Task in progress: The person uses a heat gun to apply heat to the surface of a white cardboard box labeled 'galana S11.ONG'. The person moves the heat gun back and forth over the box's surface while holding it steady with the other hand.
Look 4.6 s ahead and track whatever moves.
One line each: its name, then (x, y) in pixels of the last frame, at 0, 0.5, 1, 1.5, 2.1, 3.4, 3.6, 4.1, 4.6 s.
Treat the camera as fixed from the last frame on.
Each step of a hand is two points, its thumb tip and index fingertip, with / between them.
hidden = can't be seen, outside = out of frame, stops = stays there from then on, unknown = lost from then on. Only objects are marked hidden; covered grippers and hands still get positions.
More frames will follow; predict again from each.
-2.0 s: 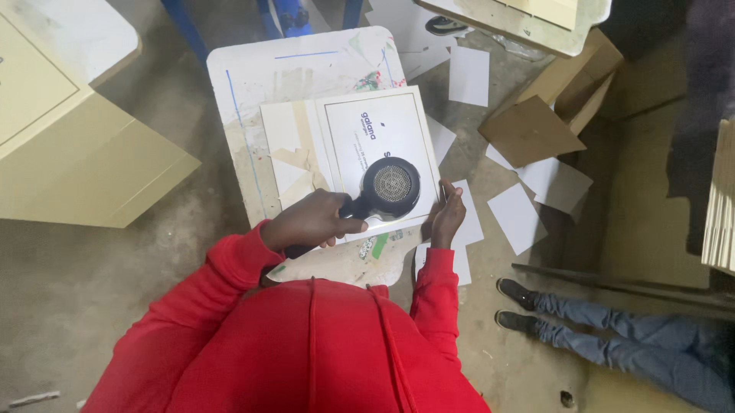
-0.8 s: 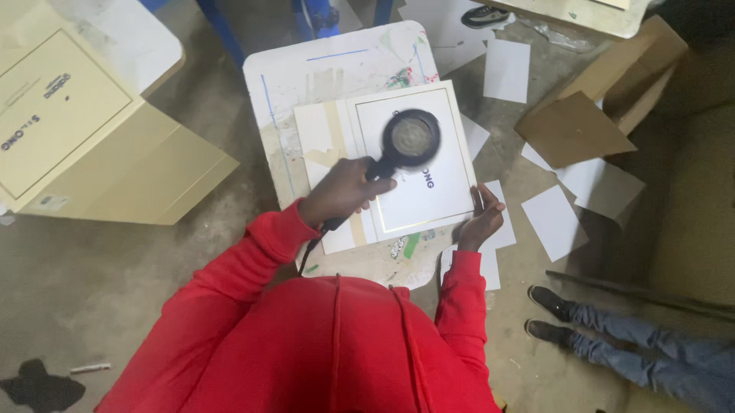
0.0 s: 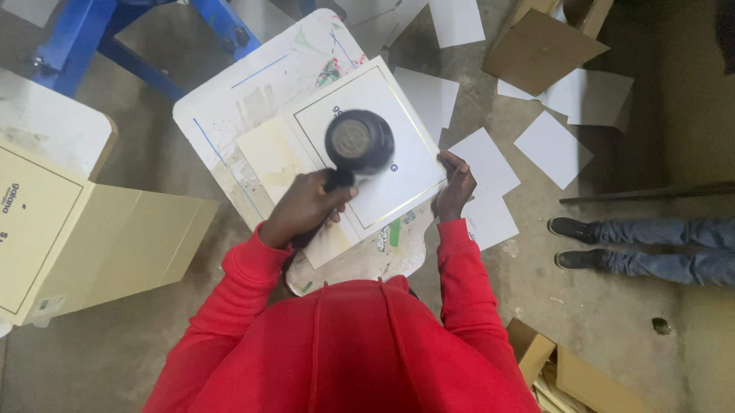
black hair dryer (heat gun): (356, 147) (319, 147) (352, 162) (375, 142) (326, 94) (298, 124) (312, 135) (340, 165) (341, 170)
cream printed gift box with ribbon: (342, 161) (345, 163) (348, 161) (353, 160) (364, 159) (362, 161) (361, 161) (353, 164) (347, 169)
left hand: (354, 190)/(347, 193) (329, 190)/(318, 193) (352, 204)/(343, 206) (372, 185)/(356, 188) (340, 141)/(325, 151) (313, 168)/(302, 177) (324, 177)/(314, 186) (341, 209)/(331, 211) (340, 213)/(332, 213)

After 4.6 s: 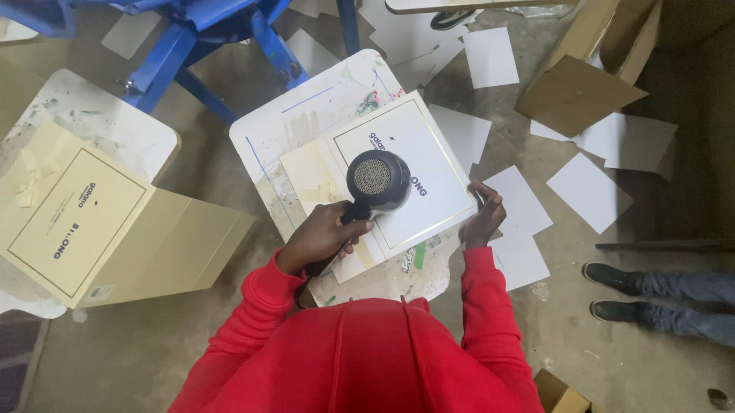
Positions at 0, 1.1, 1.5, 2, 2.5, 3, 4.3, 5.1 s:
black hair dryer (heat gun): (376, 185) (359, 174) (385, 192) (353, 209) (325, 206) (327, 216) (214, 269) (73, 314)
cream printed gift box with ribbon: (380, 186) (382, 184) (379, 185) (369, 192) outside stops
left hand: (372, 223)/(363, 225) (360, 215)/(350, 218) (379, 230)/(368, 232) (346, 247)/(337, 247) (319, 248)/(313, 247) (321, 255)/(318, 256) (232, 304)/(233, 313) (111, 326)/(124, 332)
right hand: (505, 199)/(474, 184) (508, 198)/(478, 182) (508, 199)/(477, 183) (512, 201)/(484, 184) (479, 263)/(488, 243) (475, 258)/(479, 243) (336, 306)/(339, 304) (324, 311)/(332, 305)

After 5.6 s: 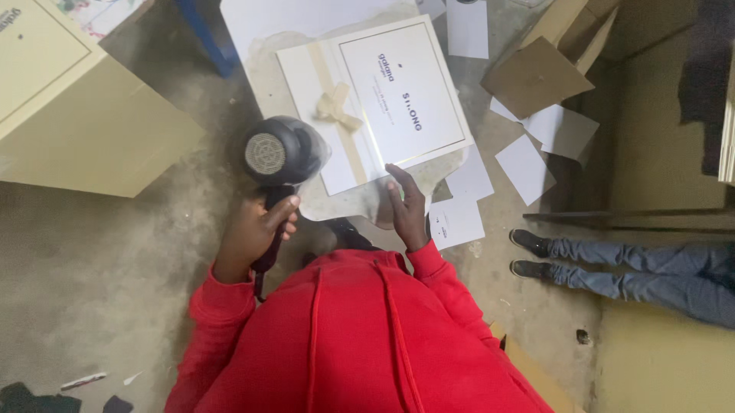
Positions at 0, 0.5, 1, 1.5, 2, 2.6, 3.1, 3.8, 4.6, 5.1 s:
black hair dryer (heat gun): (283, 157) (329, 148) (296, 134) (341, 155) (318, 124) (330, 135) (343, 105) (329, 129) (314, 136) (318, 138)
left hand: (298, 198)/(294, 209) (333, 188)/(325, 195) (314, 174)/(306, 184) (347, 193)/(336, 199) (333, 164)/(321, 175) (342, 174)/(328, 185) (355, 148)/(341, 158) (341, 170)/(327, 182) (332, 174)/(316, 187) (334, 176)/(320, 189)
right hand: (391, 182)/(389, 164) (395, 190)/(422, 171) (394, 187)/(416, 169) (368, 197)/(410, 164) (364, 201)/(403, 166) (363, 206)/(400, 165) (365, 204)/(400, 165) (369, 202)/(401, 162) (376, 200)/(405, 158) (386, 193)/(418, 154)

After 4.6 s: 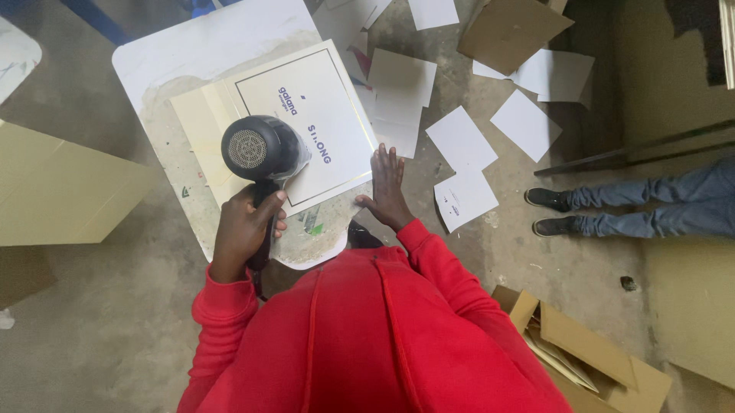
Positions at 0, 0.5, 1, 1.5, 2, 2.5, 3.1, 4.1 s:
black hair dryer (heat gun): (262, 155) (265, 155) (302, 157) (257, 112) (282, 168) (226, 179) (323, 139) (367, 129)
left hand: (288, 189)/(279, 205) (290, 189)/(283, 205) (318, 196)/(308, 207) (286, 152)/(277, 168) (294, 206)/(291, 211) (256, 212)/(254, 228) (332, 180)/(324, 185) (363, 169)/(349, 173)
right hand: (353, 200)/(374, 151) (362, 191)/(385, 144) (386, 172)/(411, 137) (407, 174)/(428, 156) (392, 190)/(417, 169) (396, 193)/(411, 165) (409, 178)/(420, 160) (461, 161)/(451, 147)

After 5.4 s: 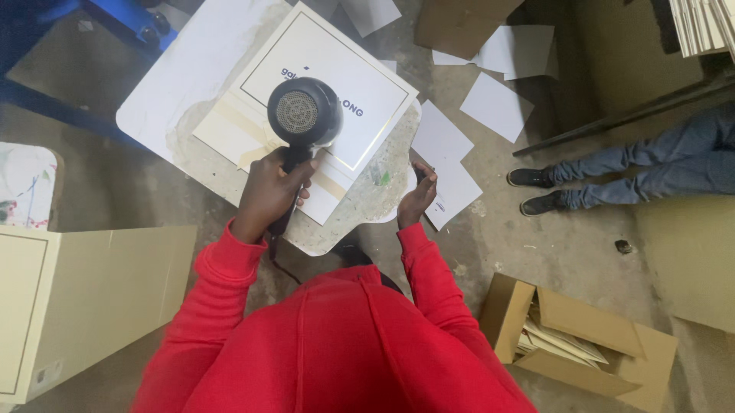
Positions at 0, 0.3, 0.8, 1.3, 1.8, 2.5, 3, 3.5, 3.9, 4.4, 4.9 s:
black hair dryer (heat gun): (303, 118) (328, 95) (258, 66) (298, 121) (247, 54) (324, 96) (301, 99) (268, 89) (228, 82) (350, 109) (377, 75)
left hand: (319, 159)/(307, 167) (335, 142)/(323, 146) (283, 112)/(273, 124) (305, 164)/(295, 172) (276, 99)/(265, 113) (332, 139)/(324, 145) (318, 145)/(311, 149) (297, 134)/(294, 139) (266, 125)/(265, 132) (347, 168)/(333, 124) (296, 220)/(301, 206)
right hand: (437, 177)/(418, 163) (436, 176)/(419, 163) (391, 174)/(398, 149) (344, 174)/(379, 123) (342, 177)/(372, 132) (340, 173)/(374, 128) (334, 172)/(368, 130) (341, 167)/(370, 128) (344, 166)/(369, 129) (342, 134)/(324, 141) (368, 101)/(371, 117)

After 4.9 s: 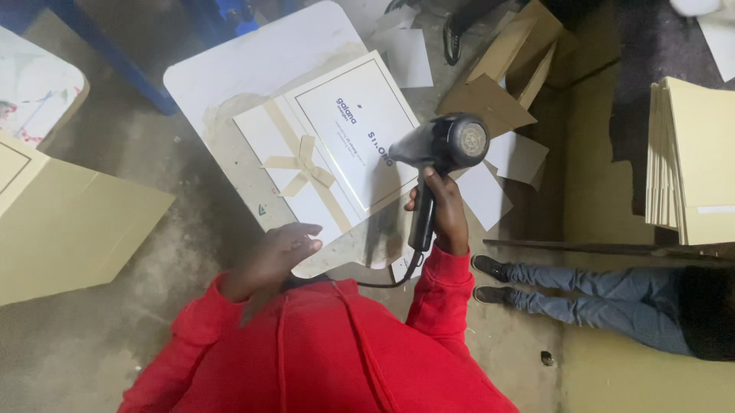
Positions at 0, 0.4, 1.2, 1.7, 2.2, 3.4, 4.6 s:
black hair dryer (heat gun): (441, 149) (439, 174) (409, 96) (407, 115) (425, 135) (409, 128) (360, 135)
left hand: (321, 243)/(326, 230) (252, 279)/(260, 267) (311, 260)/(314, 243) (290, 218)/(250, 205) (296, 216)/(265, 193) (291, 216)/(265, 195) (274, 223)/(266, 204)
right hand: (425, 167)/(418, 179) (428, 194)/(416, 205) (402, 119)/(394, 136) (407, 136)/(396, 152) (424, 154)/(412, 168) (407, 152)/(397, 164) (351, 158)/(348, 162)

